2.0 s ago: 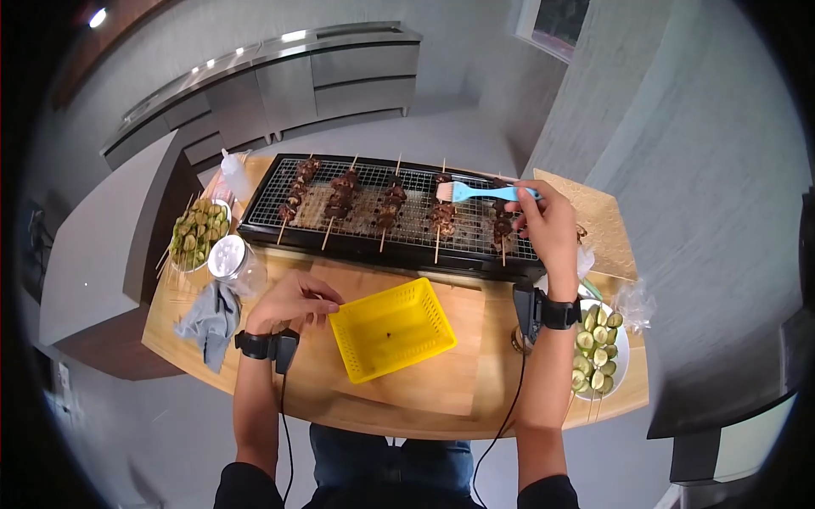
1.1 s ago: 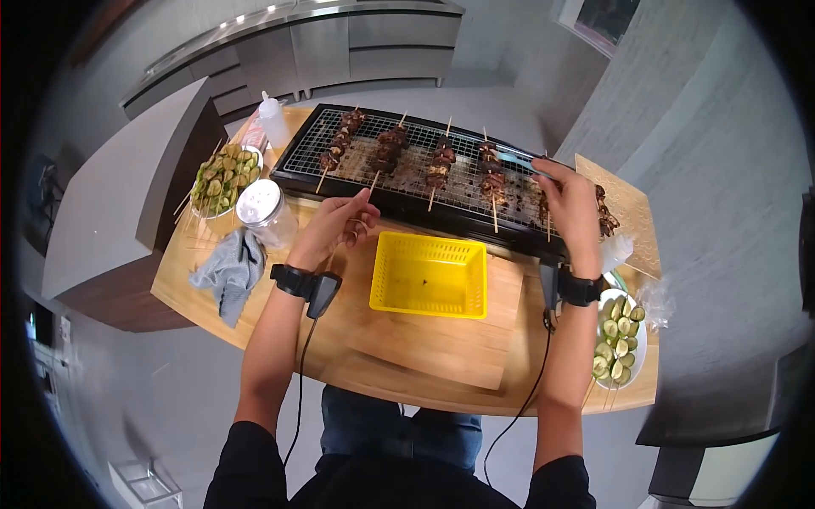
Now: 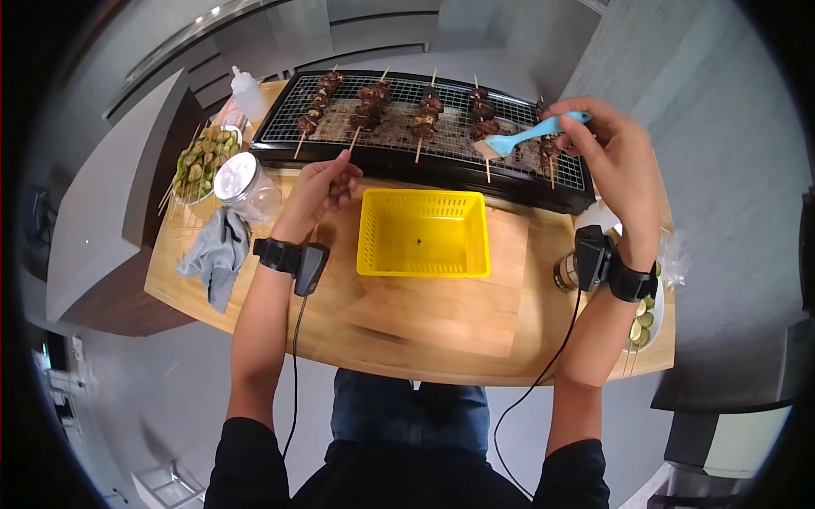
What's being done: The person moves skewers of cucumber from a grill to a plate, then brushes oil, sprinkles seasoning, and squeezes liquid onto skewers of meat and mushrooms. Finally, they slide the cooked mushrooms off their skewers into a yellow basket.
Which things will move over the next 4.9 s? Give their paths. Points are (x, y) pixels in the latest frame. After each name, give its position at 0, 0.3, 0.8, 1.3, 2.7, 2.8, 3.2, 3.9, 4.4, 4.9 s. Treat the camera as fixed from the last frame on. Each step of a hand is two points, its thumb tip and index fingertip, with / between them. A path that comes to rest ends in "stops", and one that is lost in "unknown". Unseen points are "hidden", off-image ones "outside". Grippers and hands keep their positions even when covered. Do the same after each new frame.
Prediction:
light blue basting brush: (530, 134) (471, 160) (442, 222) stops
seasoning jar with green lid: (567, 271) (567, 271) (567, 271) (569, 269) (573, 90) (581, 84) (567, 98) (510, 56) (432, 58) (406, 75)
left hand: (345, 151)/(357, 172) (370, 174)/(371, 194) (374, 184)/(376, 192) (373, 183)/(380, 192) (324, 137)/(334, 166) (322, 137)/(332, 166) (324, 139)/(334, 165) (319, 138)/(337, 167) (335, 145)/(346, 168) (343, 150)/(354, 171)
right hand: (567, 117)/(560, 113) (511, 134)/(502, 130) (563, 210)/(561, 200) (551, 283)/(601, 241) (566, 80)/(592, 81) (573, 75)/(598, 80) (550, 91)/(577, 91) (487, 52)/(520, 48) (414, 55)/(445, 39) (382, 72)/(413, 47)

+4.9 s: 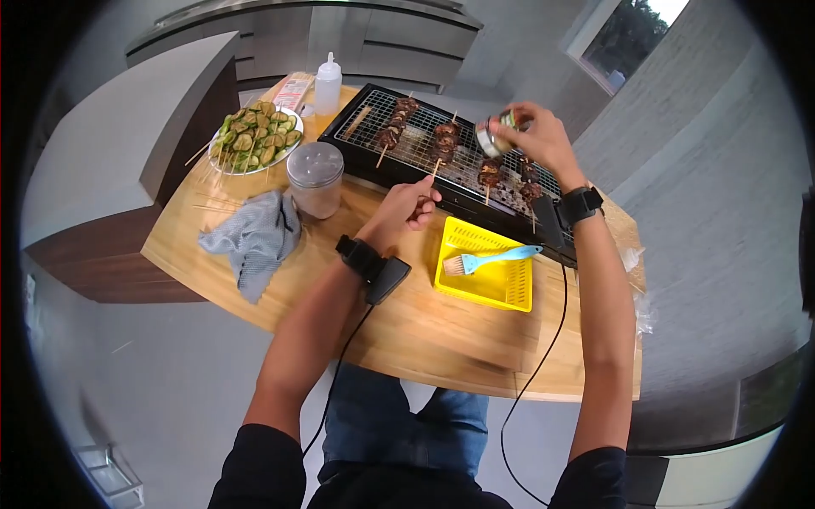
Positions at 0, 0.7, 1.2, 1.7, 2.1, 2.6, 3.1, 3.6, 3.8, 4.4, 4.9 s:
seasoning jar with green lid: (500, 132) (465, 106) (445, 68) (415, 69) (475, 79) (597, 277) (564, 294) (557, 300) stops
translucent squeeze bottle with orange label: (630, 260) (630, 260) (630, 260) (630, 260) (630, 260) (630, 260) (630, 260) (630, 260) (630, 260) (613, 269) (638, 211)
left hand: (431, 176)/(433, 197) (431, 182)/(437, 196) (432, 181)/(434, 199) (436, 174)/(434, 197) (405, 168)/(402, 191) (407, 175)/(407, 196) stops
right hand: (493, 125)/(512, 112) (453, 109)/(471, 95) (433, 68)/(455, 52) (406, 66)/(430, 49) (486, 84)/(501, 69) (621, 283)/(619, 251) (566, 309)/(592, 280) (622, 284)/(637, 277) (611, 275)/(623, 274) (587, 273)/(602, 269) (634, 225)/(628, 218)

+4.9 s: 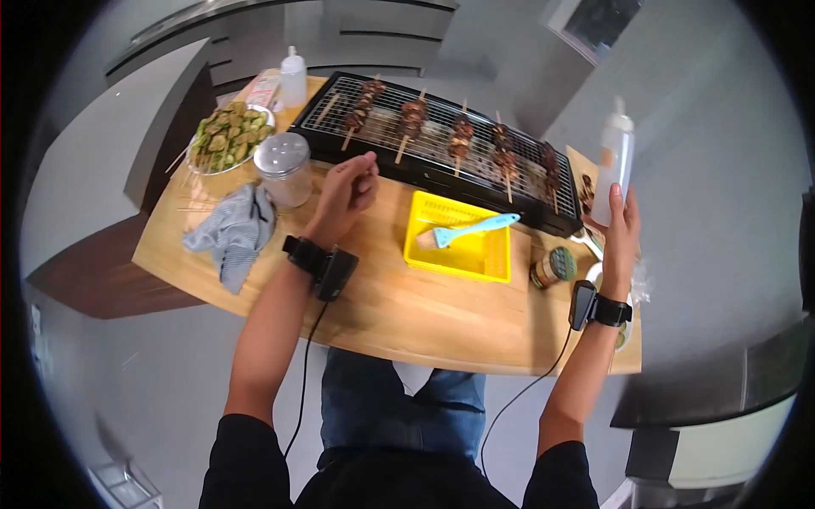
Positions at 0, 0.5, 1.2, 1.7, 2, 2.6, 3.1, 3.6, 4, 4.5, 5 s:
translucent squeeze bottle with orange label: (613, 165) (464, 98) (397, 95) (400, 89) (400, 86) (411, 71) (413, 74) (400, 91) (396, 100) (489, 95) (501, 108)
left hand: (368, 154)/(371, 172) (342, 146)/(354, 162) (342, 153)/(352, 151) (337, 151)/(347, 147) (331, 147)/(345, 147) (334, 146)/(344, 147) (331, 145)/(345, 147) (331, 146)/(345, 147) (336, 149)/(350, 149) (369, 155)/(374, 158) (404, 159)/(398, 176)
right hand: (614, 184)/(609, 178) (500, 102)/(500, 104) (421, 74)/(438, 77) (423, 67)/(443, 71) (422, 66)/(443, 70) (428, 67)/(448, 57) (430, 75)/(448, 55) (425, 92)/(440, 68) (429, 95)/(439, 71) (497, 104)/(512, 86) (502, 114)/(516, 97)

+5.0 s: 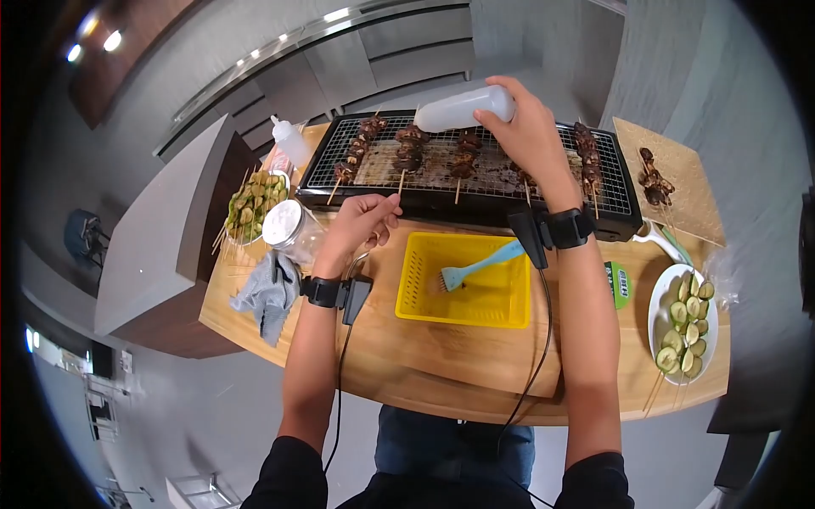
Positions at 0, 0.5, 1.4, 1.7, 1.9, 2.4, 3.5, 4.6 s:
translucent squeeze bottle with orange label: (465, 109) (461, 111) (467, 105) (506, 99) (509, 100) (515, 112) (559, 112) (590, 118)
right hand: (480, 114)/(493, 85) (476, 113)/(489, 82) (490, 104)/(499, 70) (521, 99)/(535, 68) (525, 96)/(540, 63) (530, 100)/(545, 69) (596, 87)/(600, 67) (612, 91)/(623, 82)

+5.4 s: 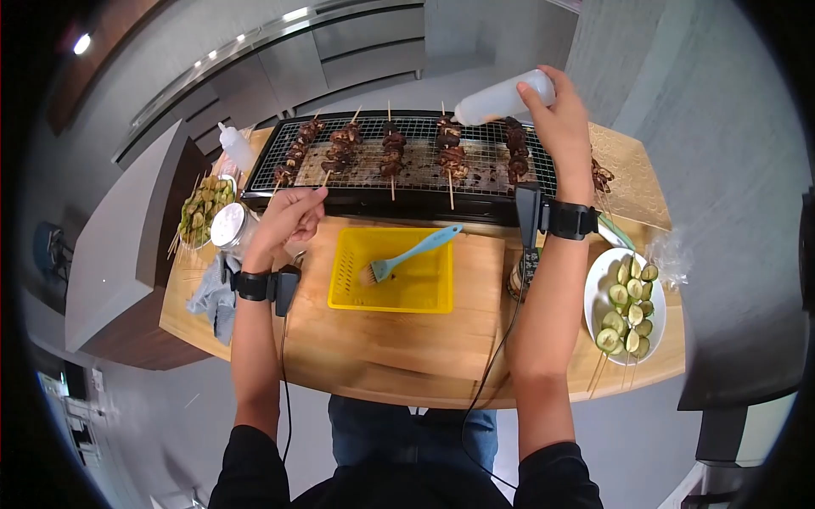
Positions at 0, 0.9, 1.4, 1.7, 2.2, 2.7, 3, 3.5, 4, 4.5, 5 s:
translucent squeeze bottle with orange label: (504, 99) (565, 122) (576, 123) (583, 137) (570, 123) (569, 115) (563, 109) (558, 101) (552, 102) (503, 101) (502, 99)
left hand: (322, 187)/(315, 216) (388, 209)/(388, 208) (386, 212)/(386, 209) (388, 214)/(388, 211) (388, 213)/(388, 207) (385, 212)/(386, 206) (387, 213)/(386, 208) (385, 211)/(385, 205) (383, 210)/(384, 206) (387, 210)/(385, 209) (393, 196)/(385, 197)
right hand: (521, 85)/(540, 71) (590, 91)/(604, 82) (600, 93)/(615, 84) (603, 107)/(617, 96) (595, 94)/(610, 83) (591, 88)/(606, 78) (584, 88)/(600, 75) (580, 88)/(595, 73) (571, 94)/(586, 78) (525, 95)/(539, 69) (524, 94)/(536, 67)

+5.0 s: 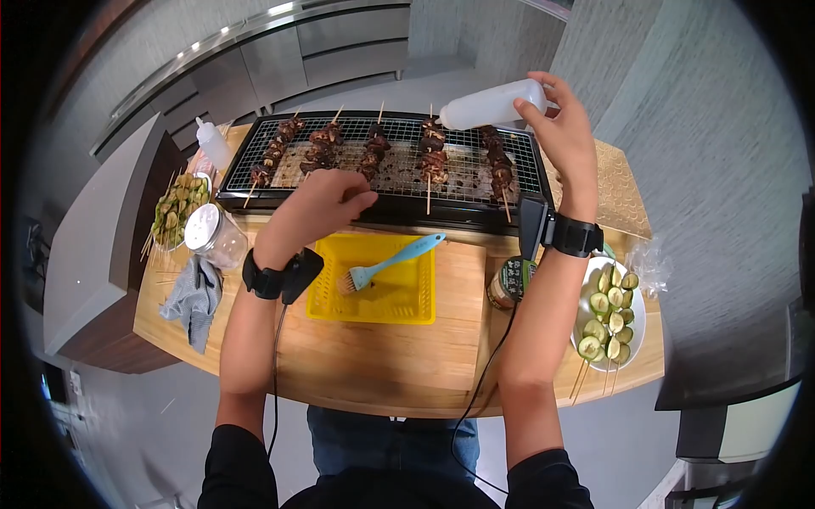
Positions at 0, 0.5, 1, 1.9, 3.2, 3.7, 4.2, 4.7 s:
translucent squeeze bottle with orange label: (493, 106) (477, 112) (477, 127) (503, 90) (573, 254) (573, 254) (518, 282) (518, 282)
left hand: (375, 203)/(367, 202) (406, 241)/(410, 215) (417, 253)/(420, 220) (352, 221)/(359, 204) (298, 199)/(305, 174) (310, 209)/(314, 190) (304, 222)/(309, 218) (315, 226)/(306, 226)
right hand: (516, 102)/(530, 75) (514, 99)/(525, 74) (513, 109)/(522, 83) (567, 109)/(567, 112) (561, 250)/(585, 225) (564, 256)/(596, 235) (496, 231)/(500, 215) (420, 246)/(440, 231)

